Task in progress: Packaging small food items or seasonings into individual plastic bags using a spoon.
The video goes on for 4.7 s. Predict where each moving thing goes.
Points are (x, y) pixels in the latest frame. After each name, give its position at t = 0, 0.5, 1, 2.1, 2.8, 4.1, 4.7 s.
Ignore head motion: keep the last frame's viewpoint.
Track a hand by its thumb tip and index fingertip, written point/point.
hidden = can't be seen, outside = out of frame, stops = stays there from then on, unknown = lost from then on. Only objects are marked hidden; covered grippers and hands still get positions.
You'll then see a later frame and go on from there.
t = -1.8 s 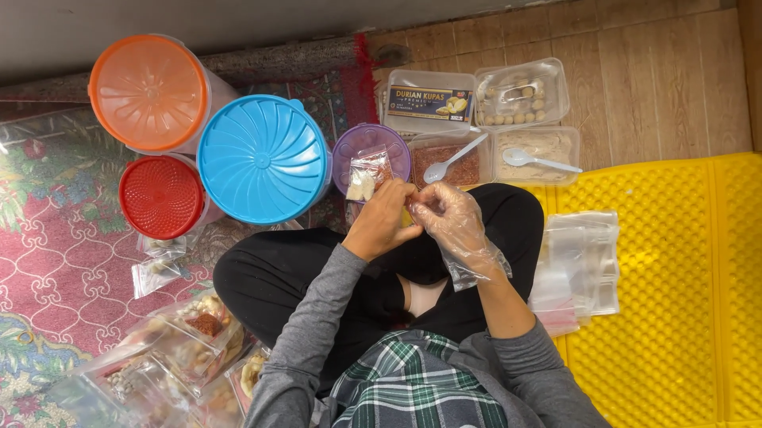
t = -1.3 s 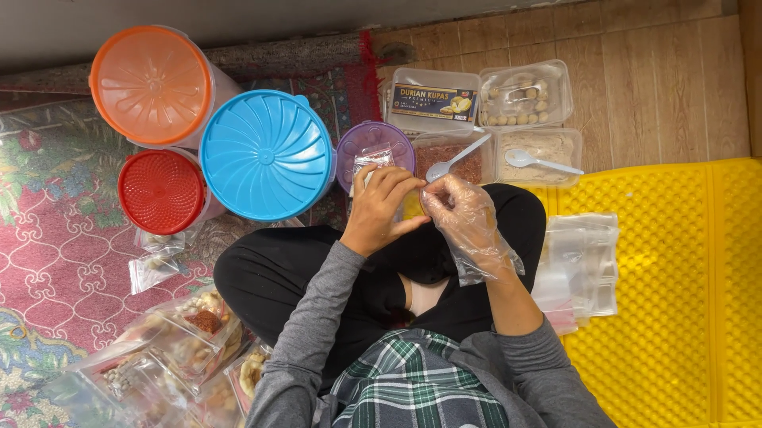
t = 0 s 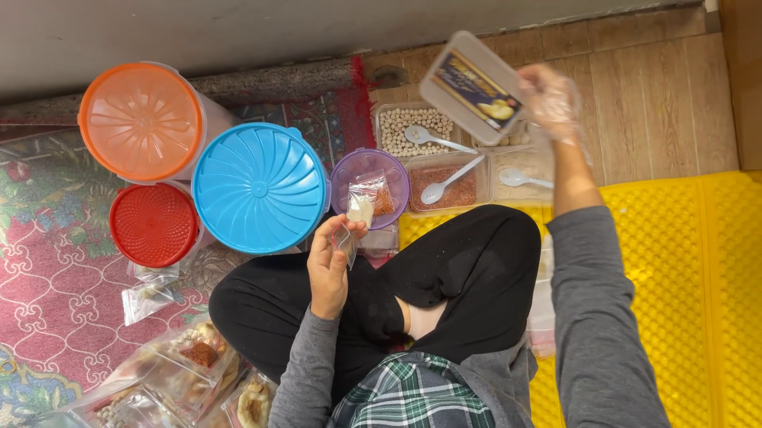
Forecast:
small zip bag for white round snacks: (345, 241) (347, 241) (336, 228) (363, 178) (410, 152) (424, 143) (431, 131)
clear rectangular lid with durian label: (475, 88) (534, 162) (544, 162) stops
white plastic spoon: (431, 138) (431, 138) (434, 135) (434, 128) (461, 138) hidden (463, 110)
left hand: (340, 252)/(342, 218) (340, 250)/(344, 216) (330, 237)/(334, 202) (382, 179)/(363, 147) (431, 160)/(416, 130) (447, 144)/(430, 110) (449, 137)/(428, 108)
right hand: (523, 79)/(517, 76) (564, 137)/(563, 121) (452, 132)/(453, 131) (448, 128)/(441, 130) (491, 122)/(481, 128) (475, 120)/(480, 128) (516, 107)/(498, 122)

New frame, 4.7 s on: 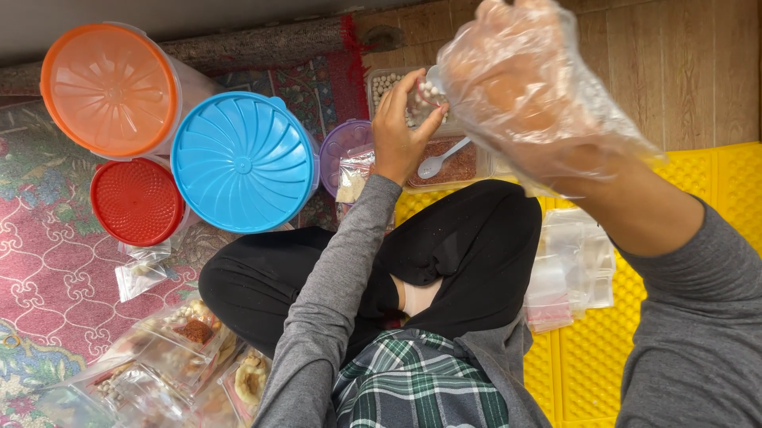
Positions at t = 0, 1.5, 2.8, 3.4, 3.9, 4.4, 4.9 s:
small zip bag for white round snacks: (425, 100) (394, 108) (420, 104) (423, 101) (414, 105) (400, 111) (404, 122)
white plastic spoon: (439, 77) (457, 87) (459, 82) (463, 79) (457, 94) (437, 97) (423, 105)
left hand: (445, 107)/(421, 74) (410, 114)/(394, 82) (437, 114)/(418, 80) (436, 112)/(419, 77) (431, 117)/(419, 80) (410, 112)/(409, 81) (429, 141)/(414, 90)
right hand: (517, 72)/(497, 89) (493, 83)/(480, 88) (507, 81)/(497, 78) (539, 76)/(501, 75) (492, 89)/(482, 95) (448, 112)/(444, 91) (468, 149)/(462, 130)

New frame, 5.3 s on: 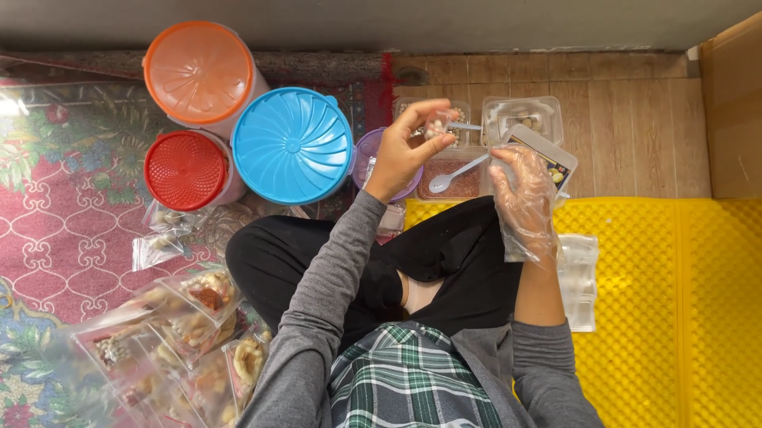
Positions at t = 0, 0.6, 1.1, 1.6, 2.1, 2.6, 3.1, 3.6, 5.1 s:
small zip bag for white round snacks: (435, 126) (410, 244) (397, 280) (397, 286) (402, 290) (403, 289) (399, 287) (400, 276) (383, 165)
clear rectangular lid with durian label: (538, 163) (538, 163) (538, 163) (538, 163) (538, 163) (538, 163) (538, 163) (538, 163) (493, 120)
left hand: (456, 137)/(447, 97) (422, 267)/(394, 213) (402, 300)/(394, 287) (409, 315)/(399, 274) (392, 292)/(392, 282) (390, 291)/(390, 286) (392, 297)/(391, 294) (397, 279)/(395, 269) (372, 218)/(376, 217)
right hand: (494, 167)/(492, 150) (417, 252)/(423, 256) (395, 296)/(398, 298) (393, 295)/(395, 300) (394, 300)/(395, 299) (398, 296)/(400, 295) (389, 299)/(394, 304) (399, 275)/(403, 278) (536, 120)/(540, 113)

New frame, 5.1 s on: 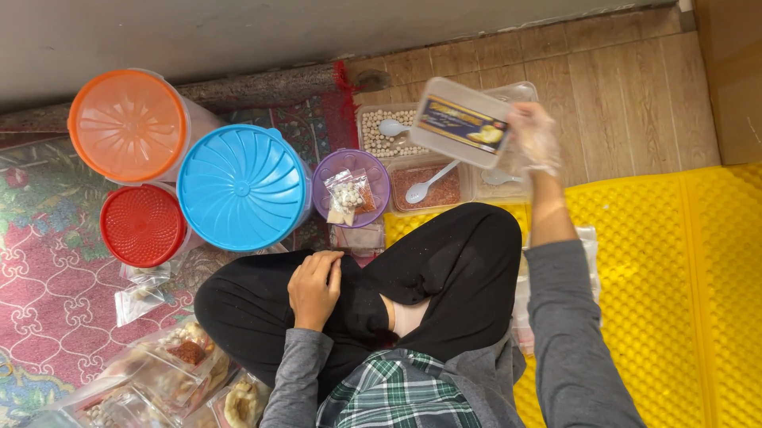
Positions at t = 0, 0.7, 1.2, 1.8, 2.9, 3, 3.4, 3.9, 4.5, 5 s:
clear rectangular lid with durian label: (462, 122) (393, 124) stops
larger clear plastic bag: hidden hidden hidden hidden hidden hidden (593, 311) (593, 311) (582, 317) (626, 314)
left hand: (337, 258)/(341, 257) (334, 259)/(338, 257) (340, 267)/(343, 266) (341, 274)/(345, 273) (344, 274)/(347, 273) stops
right hand: (508, 116)/(513, 107) (457, 119)/(457, 98) (609, 316)/(619, 309) (563, 278)/(572, 280) (587, 247)/(582, 239) (591, 246)/(587, 236) (604, 266)/(602, 261) (589, 274)/(594, 263) (582, 292)/(588, 286) (633, 305)/(636, 291)

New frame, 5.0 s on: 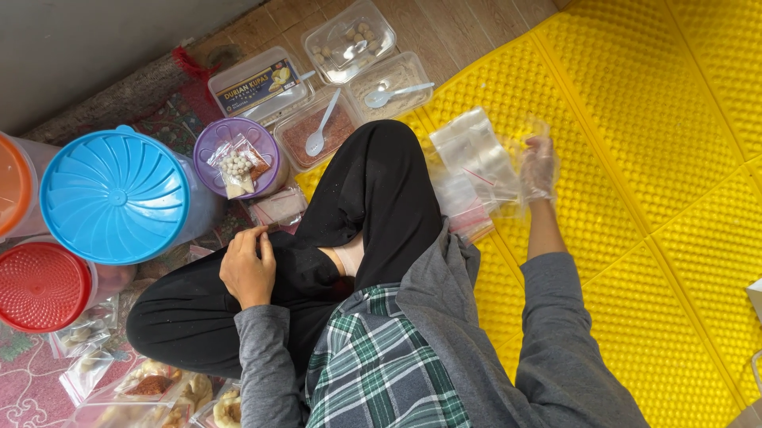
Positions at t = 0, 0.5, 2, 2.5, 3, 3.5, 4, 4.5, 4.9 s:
larger clear plastic bag: (524, 160) (517, 137) (328, 233) (277, 261) (304, 268) (483, 105) (514, 141) hidden hidden
small empty zip bag with red strip: hidden hidden hidden hidden hidden hidden (488, 198) (495, 164) (383, 195)
left hand: (262, 233)/(264, 232) (262, 233)/(264, 231) (344, 268)/(330, 245) (308, 302)/(294, 277) (292, 308)/(307, 297) (361, 293)/(361, 265) (344, 265)/(348, 246) (341, 254)/(346, 237) (350, 245)/(346, 225)
right hand: (531, 154)/(527, 140) (542, 137)/(534, 134) (376, 196)/(374, 188) (299, 292)/(290, 278) (335, 251)/(371, 189) (483, 144)/(489, 131) (510, 158)/(501, 159) (513, 116)/(514, 119) (418, 174)/(418, 178)

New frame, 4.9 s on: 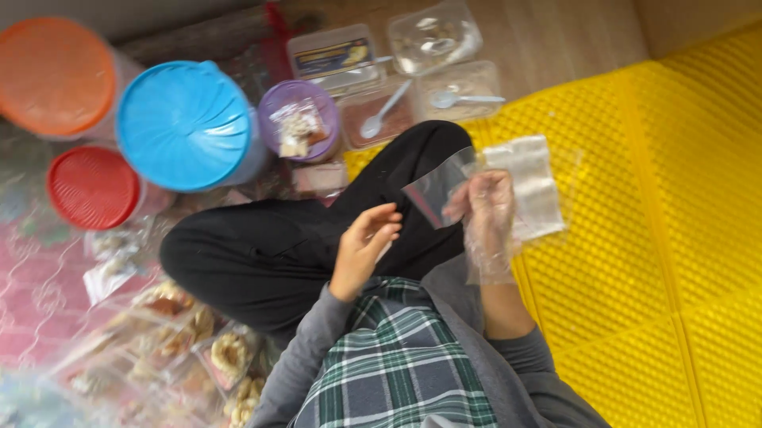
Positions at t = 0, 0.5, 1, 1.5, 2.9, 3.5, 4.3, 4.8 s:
small zip bag for white round snacks: (296, 122) (296, 122) (296, 122) (296, 122) (296, 122) (296, 122) (309, 93) (199, 120)
small empty zip bag with red strip: (441, 188) (328, 225) (312, 238) (304, 233) (286, 192) (288, 186) (297, 184) (303, 183)
round purple lid: (298, 120) (298, 120) (298, 120) (298, 120) (298, 120) (298, 120) (307, 90) (197, 116)
sachet of white powder: (293, 144) (293, 144) (293, 144) (293, 144) (293, 144) (293, 144) (305, 116) (196, 143)
sachet of red chili powder: (316, 133) (316, 133) (316, 133) (316, 133) (316, 133) (316, 133) (328, 103) (220, 127)
left hand: (392, 227)/(393, 208) (331, 231)/(331, 234) (322, 238)/(322, 234) (335, 248)/(331, 251) (305, 195)/(283, 167) (305, 197)/(285, 175) (313, 197)/(296, 173) (318, 197)/(304, 171)
right hand: (482, 176)/(479, 181) (348, 225)/(341, 222) (315, 246)/(313, 246) (323, 239)/(330, 248) (286, 183)/(290, 176) (275, 144)/(280, 134) (324, 61)/(322, 57) (231, 63)/(226, 65)

